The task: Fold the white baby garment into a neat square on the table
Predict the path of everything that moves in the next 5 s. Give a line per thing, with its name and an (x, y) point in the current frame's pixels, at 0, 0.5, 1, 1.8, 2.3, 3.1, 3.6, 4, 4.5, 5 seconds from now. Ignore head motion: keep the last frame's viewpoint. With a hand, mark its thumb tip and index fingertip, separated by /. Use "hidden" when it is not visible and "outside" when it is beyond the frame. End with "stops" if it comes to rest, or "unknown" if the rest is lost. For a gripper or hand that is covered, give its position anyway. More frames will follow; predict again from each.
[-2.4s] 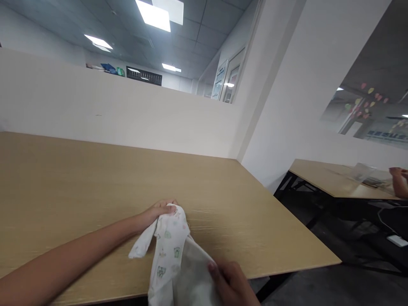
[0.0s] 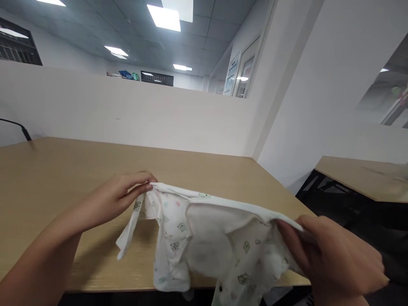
white patterned baby shirt: (207, 238) (178, 227) (175, 226) stops
left hand: (150, 188)/(152, 192) (146, 204)/(140, 198) (131, 193)/(131, 190) (169, 204)/(163, 205) (169, 214)/(159, 213) (176, 214)/(182, 205) (175, 205)/(176, 207) (180, 201)/(177, 201) (180, 205)/(178, 204) (180, 203)/(179, 204)
right hand: (277, 219)/(291, 227) (217, 191)/(219, 185) (223, 198)/(223, 199) (178, 211)/(188, 210) (187, 209)/(189, 211) (189, 198)/(191, 203) (179, 209)/(182, 208) (185, 199)/(184, 201) (181, 204)/(180, 204) (181, 204)/(179, 204)

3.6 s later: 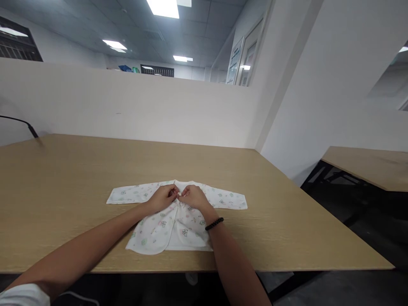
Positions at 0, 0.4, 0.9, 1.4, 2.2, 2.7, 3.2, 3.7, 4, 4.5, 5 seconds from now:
right hand: (180, 199)/(183, 198) (185, 190)/(185, 191) (181, 194)/(180, 194) (182, 195)/(180, 194) (189, 189)/(184, 189) (184, 194)/(179, 195) (184, 193)/(180, 192) stops

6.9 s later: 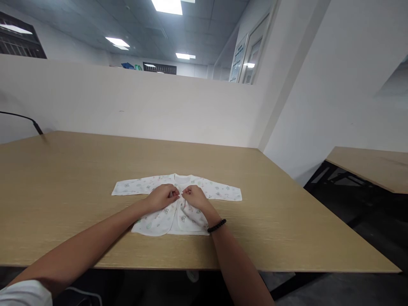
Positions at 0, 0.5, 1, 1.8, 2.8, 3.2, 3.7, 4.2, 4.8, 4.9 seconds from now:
left hand: (180, 197)/(179, 199) (178, 196)/(174, 200) (178, 196)/(173, 201) (177, 198)/(173, 200) (175, 190)/(181, 185) (172, 204)/(172, 207) (177, 203)/(172, 207) (177, 206)/(173, 208) stops
right hand: (185, 197)/(183, 198) (184, 197)/(181, 197) (179, 202)/(180, 199) (182, 199)/(181, 199) (177, 209)/(180, 208) (176, 208)/(180, 205) (181, 204)/(180, 204) unknown

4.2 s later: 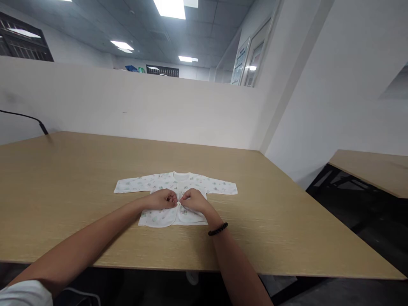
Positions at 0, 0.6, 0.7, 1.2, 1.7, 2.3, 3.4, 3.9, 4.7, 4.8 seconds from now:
left hand: (178, 207)/(174, 208) (175, 206)/(173, 209) (175, 206)/(173, 208) (175, 207)/(173, 207) (175, 205)/(170, 204) (160, 233)/(161, 223) (178, 208)/(177, 209) (177, 202)/(185, 193) (181, 206)/(189, 193) (181, 207)/(188, 191)

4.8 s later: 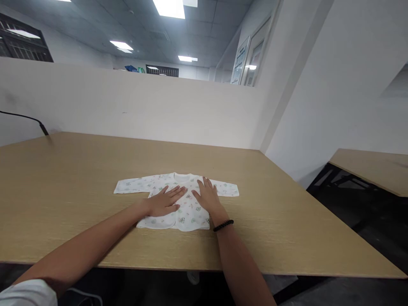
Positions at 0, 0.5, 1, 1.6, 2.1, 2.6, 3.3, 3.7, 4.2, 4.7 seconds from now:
white patterned baby shirt: (177, 201) (177, 201) (177, 201) (177, 205) (181, 200) (181, 172) (187, 188) stops
left hand: (181, 207)/(188, 192) (157, 180)/(157, 171) (145, 180)/(143, 173) (155, 186)/(157, 181) (160, 180)/(158, 183) (158, 175)/(157, 173) (176, 189)/(178, 177) (177, 200)/(177, 188) (177, 198)/(176, 185) (177, 198)/(176, 185)
right hand: (194, 190)/(196, 182) (206, 187)/(210, 181) (215, 186)/(224, 182) (207, 192)/(210, 178) (210, 185)/(210, 183) (209, 177)/(209, 172) (219, 177)/(225, 168) (195, 193)/(202, 185) (234, 194)/(242, 191) (231, 181)/(236, 176)

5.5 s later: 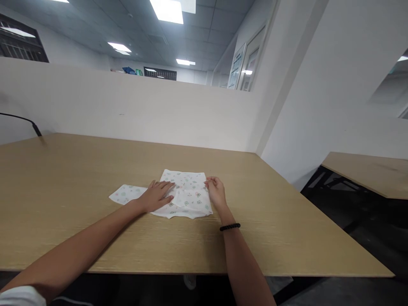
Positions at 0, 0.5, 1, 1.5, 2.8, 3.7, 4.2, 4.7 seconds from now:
left hand: (173, 197)/(175, 186) (173, 199)/(178, 200) (175, 205)/(186, 196) (173, 200)/(178, 201) (145, 195)/(144, 192) (135, 180)/(140, 173) (169, 182)/(172, 179) (160, 195)/(162, 192)
right hand: (209, 180)/(206, 179) (209, 192)/(209, 192) (209, 184)/(210, 180) (224, 180)/(222, 176) (191, 193)/(196, 181) (175, 203)/(177, 191) (191, 189)/(184, 189) (188, 196)/(188, 197)

